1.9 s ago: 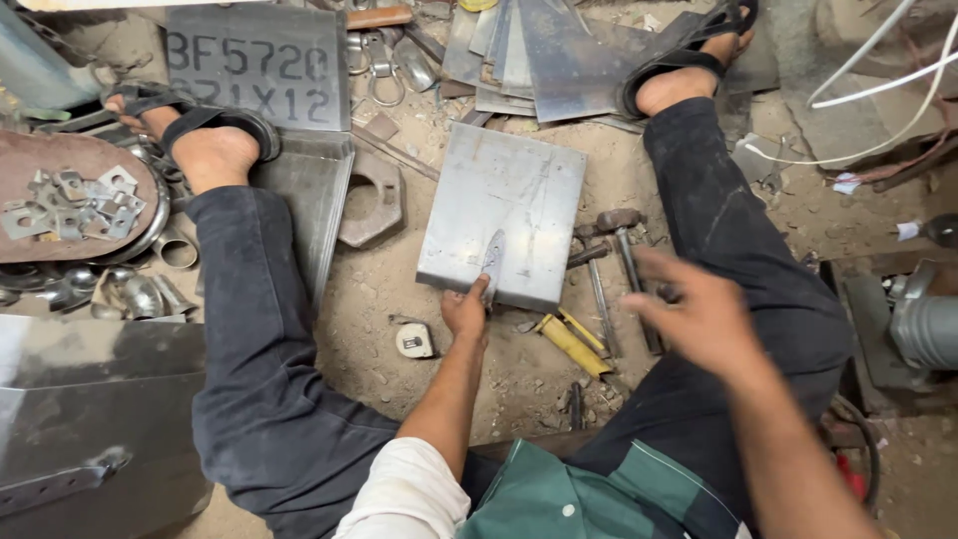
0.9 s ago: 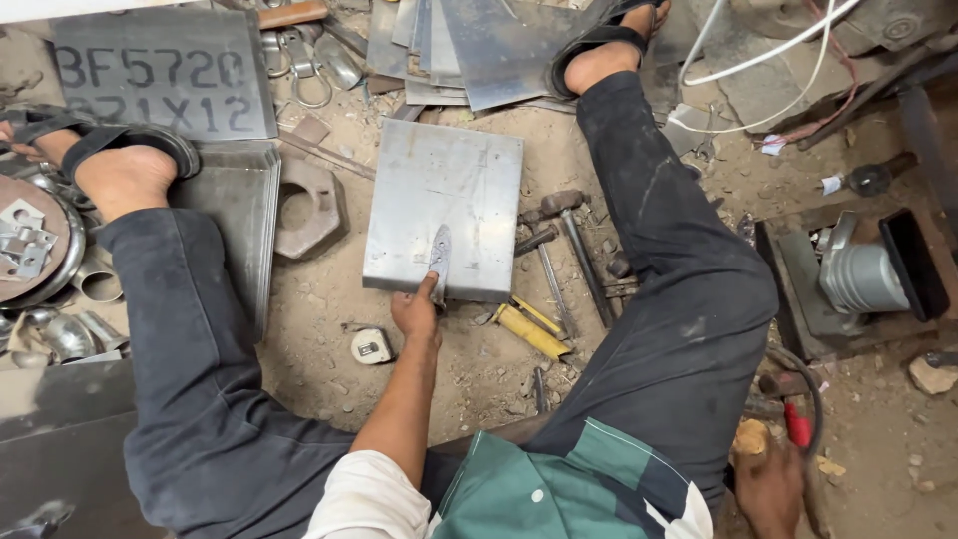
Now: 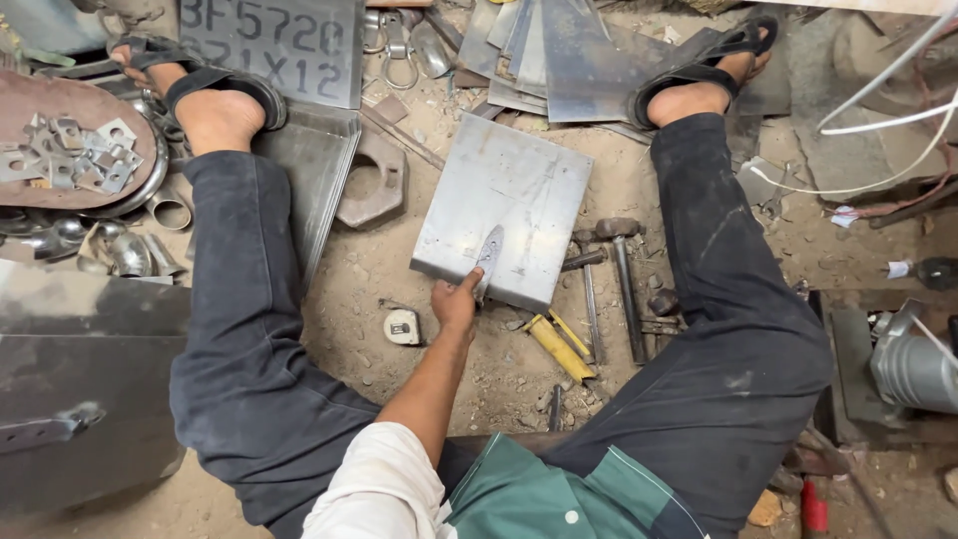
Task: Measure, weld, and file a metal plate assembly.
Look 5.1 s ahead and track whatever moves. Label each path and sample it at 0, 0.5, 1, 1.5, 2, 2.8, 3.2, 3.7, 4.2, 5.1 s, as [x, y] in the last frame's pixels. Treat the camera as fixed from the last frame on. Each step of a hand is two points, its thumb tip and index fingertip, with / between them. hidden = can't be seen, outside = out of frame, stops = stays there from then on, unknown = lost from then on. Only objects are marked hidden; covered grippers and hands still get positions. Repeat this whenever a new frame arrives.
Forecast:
yellow welding electrode holder with rod: hidden [857, 314] [647, 201] [651, 203] [648, 202] [646, 202] [645, 203] [641, 204] [646, 202] [634, 204]
left hand: [479, 271]/[464, 280] [473, 269]/[458, 273] [471, 271]/[458, 275] [470, 270]/[456, 273] [470, 269]/[456, 270] [470, 270]/[456, 273] [460, 263]/[449, 267] [449, 258]/[436, 258] stops
right hand: [892, 476]/[885, 440] [840, 359]/[816, 307] [637, 209]/[631, 202] [642, 216]/[637, 209] [631, 218]/[635, 214] [631, 217]/[632, 213] [635, 216]/[632, 212] [625, 221]/[626, 218] [629, 224]/[629, 218] [623, 217]/[622, 217]

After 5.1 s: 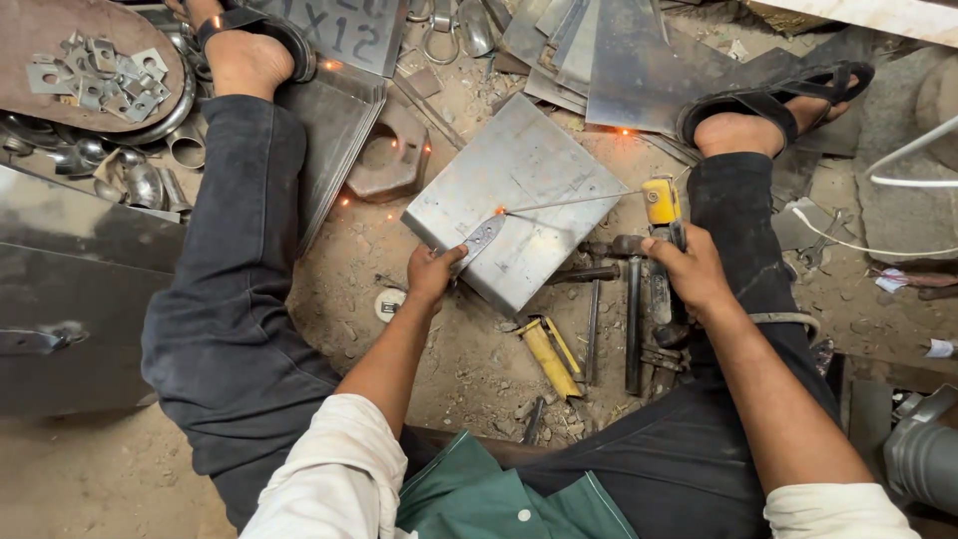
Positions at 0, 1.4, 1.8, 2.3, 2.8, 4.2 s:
left hand: [463, 249]/[454, 243] [460, 246]/[450, 238] [461, 246]/[435, 256] [461, 246]/[454, 243] stops

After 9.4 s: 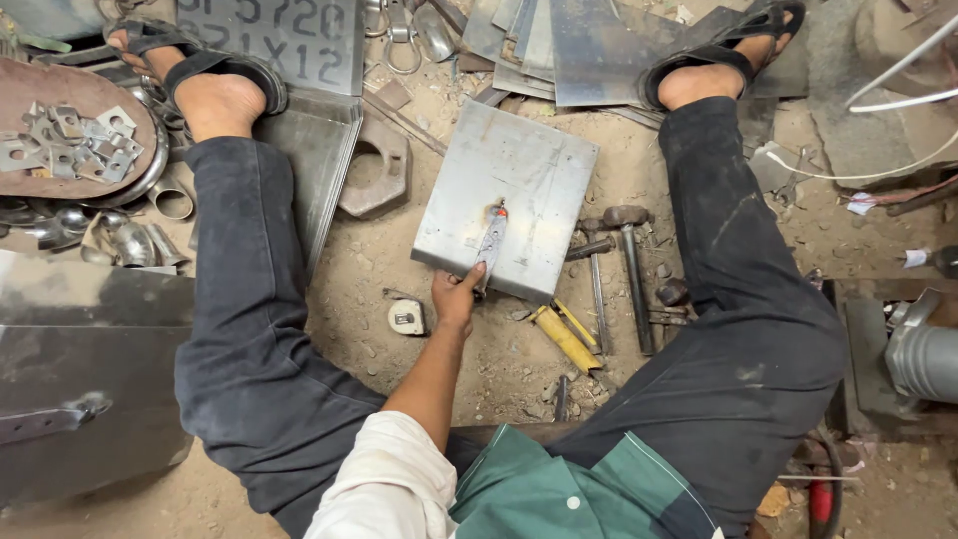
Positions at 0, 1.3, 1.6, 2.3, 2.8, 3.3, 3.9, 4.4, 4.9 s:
white tape measure: [406, 317] [421, 314] [421, 328] [510, 330] [624, 324] [641, 318] stops
left hand: [482, 266]/[466, 264] [424, 327]/[418, 290] [413, 331]/[428, 296] [505, 316]/[506, 309] [495, 294]/[481, 289] [479, 289]/[453, 283] [506, 286]/[488, 285] [510, 288]/[482, 286] [518, 291]/[488, 291]

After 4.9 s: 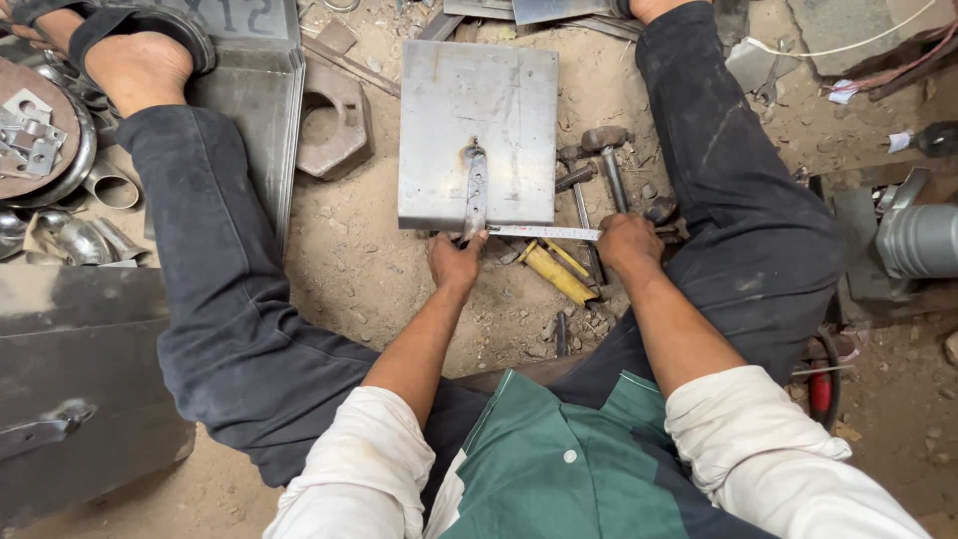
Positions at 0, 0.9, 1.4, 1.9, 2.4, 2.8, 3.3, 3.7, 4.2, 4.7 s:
white tape measure: [618, 246] [620, 242] [617, 254] [442, 264] [292, 269] [293, 261] [289, 258] [302, 252] [307, 257] [325, 278]
left hand: [486, 235]/[455, 239] [486, 235]/[455, 238] [529, 264]/[519, 262] [425, 219]/[436, 219] [343, 243]/[342, 246] [339, 242]/[337, 243] [338, 237]/[338, 240] [344, 232]/[343, 235] [347, 234]/[347, 238] [361, 229]/[364, 235]
right hand: [605, 234]/[602, 226] [603, 232]/[601, 224] [595, 240]/[598, 230] [475, 248]/[460, 244] [536, 209]/[528, 205] [536, 211]/[530, 208] [536, 214]/[531, 210] [537, 214]/[531, 210] [539, 215]/[533, 210] [608, 203]/[607, 195]

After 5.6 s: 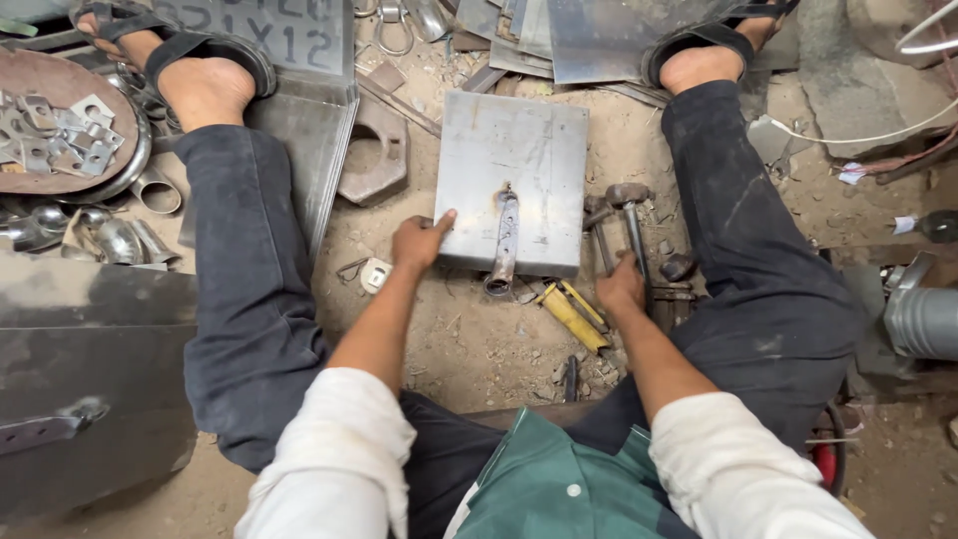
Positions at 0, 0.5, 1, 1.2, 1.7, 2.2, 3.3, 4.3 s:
square steel plate with perforated bracket: [512, 183] [511, 157] [473, 135] [466, 124] [467, 118] [484, 127] [503, 159] [496, 158]
small hammer with thin metal handle: [602, 247] [613, 228] [595, 205] [560, 228] [647, 284] [541, 234] [612, 218] [618, 214]
left hand: [455, 219]/[435, 231] [466, 184]/[465, 198] [464, 159]/[456, 175] [472, 153]/[462, 175] [479, 163]/[474, 177] [481, 176]/[472, 196] [436, 195]/[434, 197] [369, 274]/[373, 252]
right hand: [605, 276]/[624, 258] [620, 262]/[615, 267] [615, 283]/[602, 296] [596, 301]/[588, 316] [630, 325]/[621, 336] [579, 303]/[582, 320] [616, 267]/[604, 280] [616, 239]/[622, 229]

